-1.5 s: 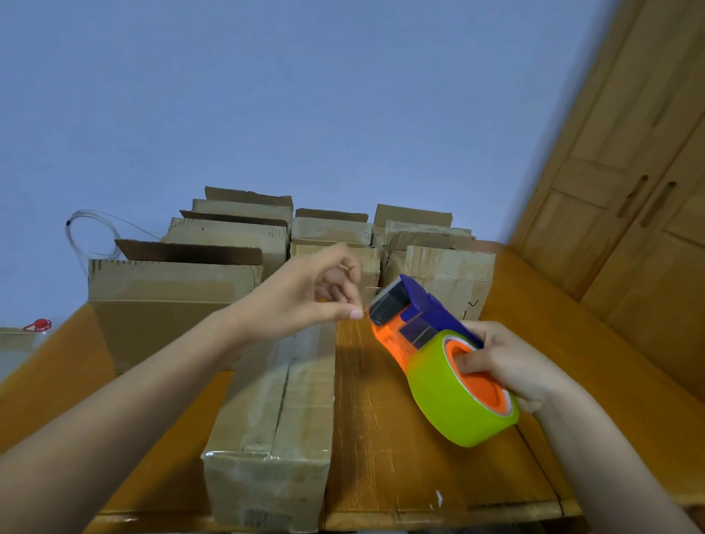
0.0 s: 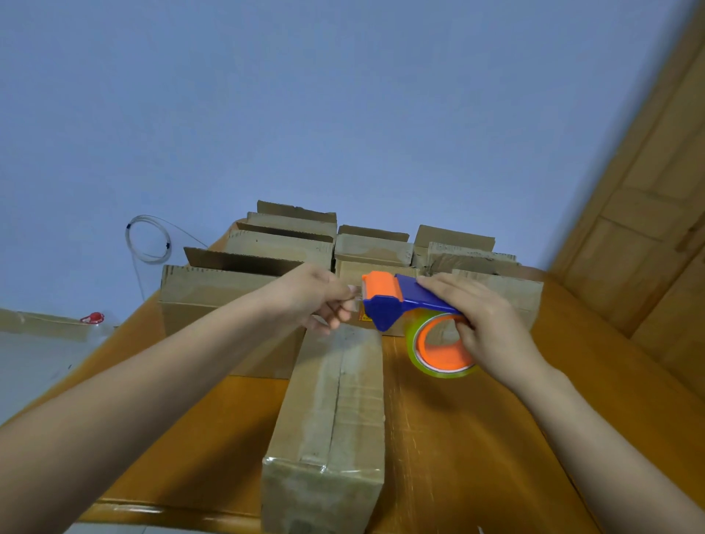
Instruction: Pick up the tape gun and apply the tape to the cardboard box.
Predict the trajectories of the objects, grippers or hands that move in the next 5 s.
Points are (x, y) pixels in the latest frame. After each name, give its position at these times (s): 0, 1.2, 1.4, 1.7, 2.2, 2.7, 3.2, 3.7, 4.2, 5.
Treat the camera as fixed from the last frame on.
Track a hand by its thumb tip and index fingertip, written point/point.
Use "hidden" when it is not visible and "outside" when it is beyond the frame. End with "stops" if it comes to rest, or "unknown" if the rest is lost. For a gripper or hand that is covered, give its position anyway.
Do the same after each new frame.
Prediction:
blue and orange tape gun with tape roll: (424, 319) (435, 364) (436, 371) (469, 386) (500, 355) (495, 348) (489, 363) (473, 378) (470, 384) (439, 414)
brown cardboard box with taped seam: (328, 429) (328, 429) (370, 426) (407, 441) (400, 439) (400, 439) (400, 439) (400, 439) (400, 439) (316, 421)
left hand: (356, 285)/(353, 311) (295, 300)/(301, 302) (307, 320)/(320, 324) (339, 325)/(348, 343) (350, 298)/(354, 323) (349, 303)/(347, 333) (347, 314)/(347, 342) (353, 332)/(363, 357) (343, 339)/(341, 357) (371, 412)/(391, 354)

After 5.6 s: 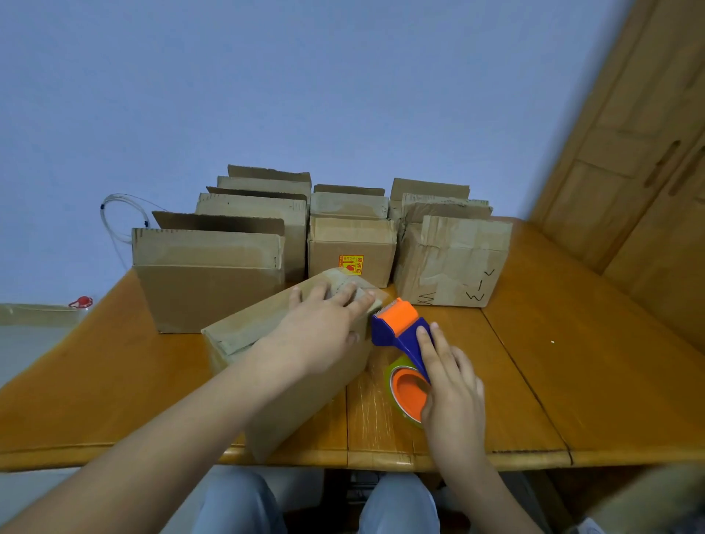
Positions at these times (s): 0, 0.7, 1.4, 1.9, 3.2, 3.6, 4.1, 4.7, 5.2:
blue and orange tape gun with tape roll: (405, 355) (415, 361) (478, 347) (450, 361) (444, 364) stops
brown cardboard box with taped seam: (292, 358) (296, 358) (291, 349) (278, 343) (260, 347) stops
left hand: (356, 328)/(375, 283) (355, 327)/(376, 284) (337, 336)/(372, 295) (367, 333)/(364, 321) (333, 358)/(327, 340) (332, 360)/(329, 340) stops
right hand: (411, 403)/(423, 330) (431, 375)/(420, 307) (508, 349)/(476, 296) (461, 363)/(441, 328) (341, 386)/(350, 318) (382, 345)/(374, 309) (356, 302)/(351, 301) (355, 334)/(350, 298) (376, 363)/(371, 325)

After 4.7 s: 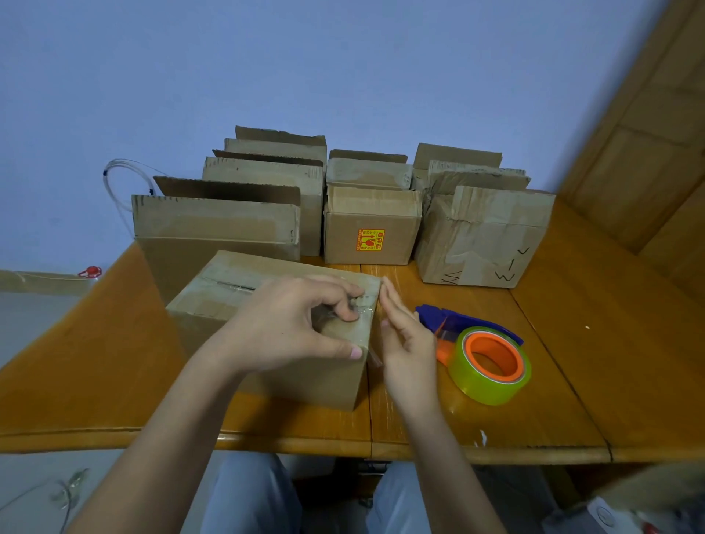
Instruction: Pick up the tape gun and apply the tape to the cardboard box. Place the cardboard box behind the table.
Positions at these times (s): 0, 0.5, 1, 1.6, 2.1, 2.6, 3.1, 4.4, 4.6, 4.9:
brown cardboard box with taped seam: (275, 330) (277, 335) (270, 338) (270, 338) (269, 338) (261, 342) (257, 350) (251, 376) (275, 382) (299, 388)
left hand: (363, 351)/(357, 326) (363, 351)/(359, 323) (361, 350)/(356, 324) (361, 350)/(358, 324) (363, 351)/(357, 320) (363, 350)/(359, 320) (359, 337)/(363, 309) (270, 353)/(289, 269) (289, 354)/(305, 272) (316, 329)/(317, 286)
right hand: (381, 318)/(378, 279) (409, 354)/(404, 312) (360, 361)/(364, 345) (370, 352)/(369, 347) (371, 357)/(369, 357) (364, 384)/(358, 350) (346, 401)/(357, 353) (308, 351)/(317, 263) (330, 344)/(329, 267) (352, 335)/(357, 295)

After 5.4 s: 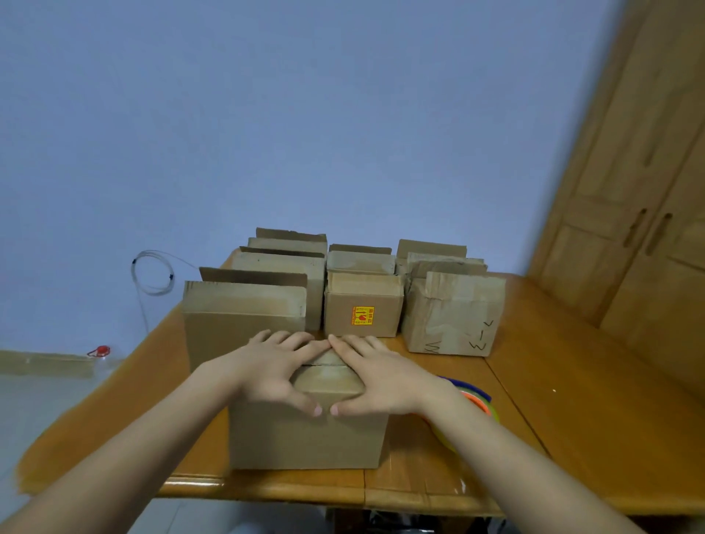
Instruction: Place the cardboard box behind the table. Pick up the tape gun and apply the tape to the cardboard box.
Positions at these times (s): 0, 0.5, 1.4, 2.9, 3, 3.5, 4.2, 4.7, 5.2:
brown cardboard box with taped seam: (308, 410) (365, 314) (368, 311) (359, 313) stops
brown cardboard box with pale-edged flaps: (245, 310) (245, 310) (245, 310) (245, 310) (234, 314) (240, 336) (244, 343) (240, 370) (305, 394)
left hand: (326, 411)/(331, 340) (377, 333)/(376, 259) (378, 315)/(380, 269) (351, 291)/(350, 262) (342, 275)/(342, 259) (267, 296)/(263, 267) (256, 335)/(261, 289) (255, 355)/(260, 304) (328, 388)/(320, 327)
right hand: (329, 409)/(328, 331) (378, 336)/(378, 255) (383, 317)/(382, 268) (363, 282)/(362, 277) (341, 269)/(338, 263) (258, 276)/(258, 283) (234, 336)/(263, 287) (241, 365)/(259, 304) (308, 393)/(318, 326)

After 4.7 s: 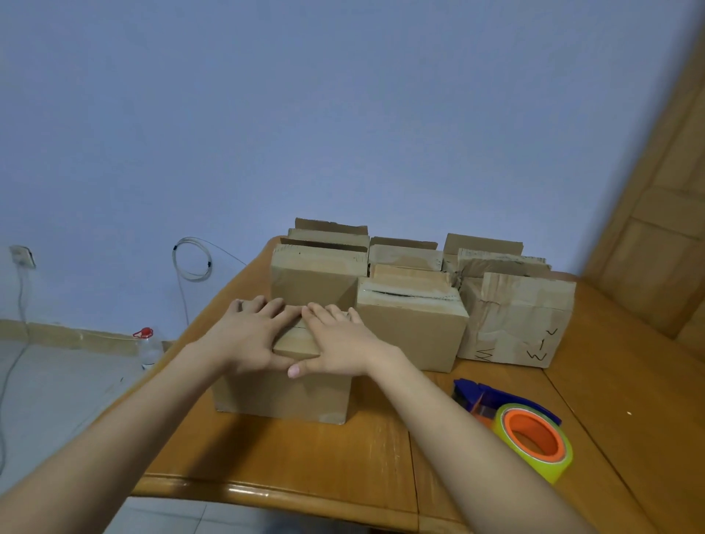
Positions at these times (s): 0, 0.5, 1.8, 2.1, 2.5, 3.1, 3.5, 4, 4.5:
blue and orange tape gun with tape roll: (515, 427) (515, 427) (518, 397) (537, 334) (519, 316) (520, 301) (532, 296) (536, 307) (542, 287)
brown cardboard box with pale-edged flaps: (284, 374) (354, 409) (399, 396) (420, 393) (458, 394) stops
left hand: (303, 362)/(304, 302) (387, 407)/(369, 331) (425, 410)/(404, 329) (456, 407)/(422, 326) (480, 320)/(446, 281) (481, 276)/(469, 272) (454, 295)/(437, 277) (475, 277)/(462, 284) (475, 250)/(461, 255)
right hand: (285, 369)/(303, 302) (360, 408)/(368, 331) (525, 384)/(501, 355) (560, 334)/(544, 303) (545, 311)/(521, 276) (553, 299)/(529, 258) (558, 290)/(539, 255) (558, 300)/(519, 257) (566, 287)/(529, 237)

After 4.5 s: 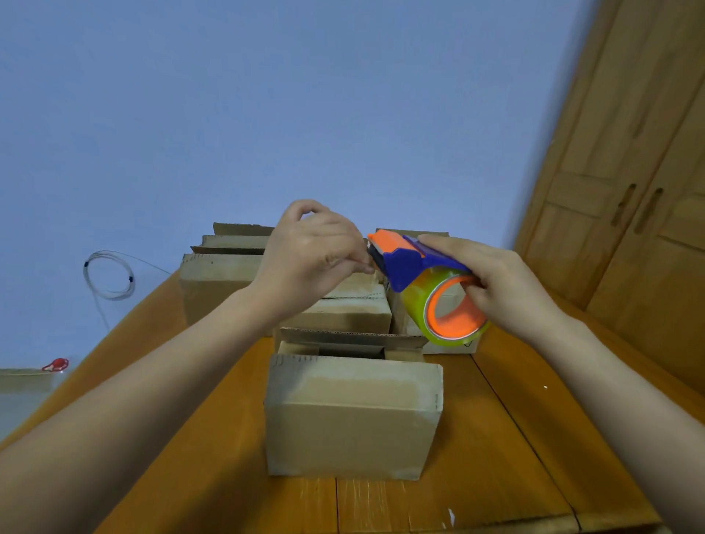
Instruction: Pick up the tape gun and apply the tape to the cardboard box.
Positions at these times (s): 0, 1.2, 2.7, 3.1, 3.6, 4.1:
blue and orange tape gun with tape roll: (430, 286) (502, 312) (494, 327) (509, 333) (478, 370) (471, 385)
left hand: (366, 252)/(357, 257) (268, 259)/(266, 280) (294, 303)/(313, 332) (283, 300)/(306, 318) (268, 303)/(305, 324) (273, 311)/(298, 325)
right hand: (463, 280)/(424, 233) (539, 315)/(506, 268) (520, 328)/(499, 285) (540, 334)/(514, 289) (502, 372)/(479, 329) (488, 390)/(472, 344)

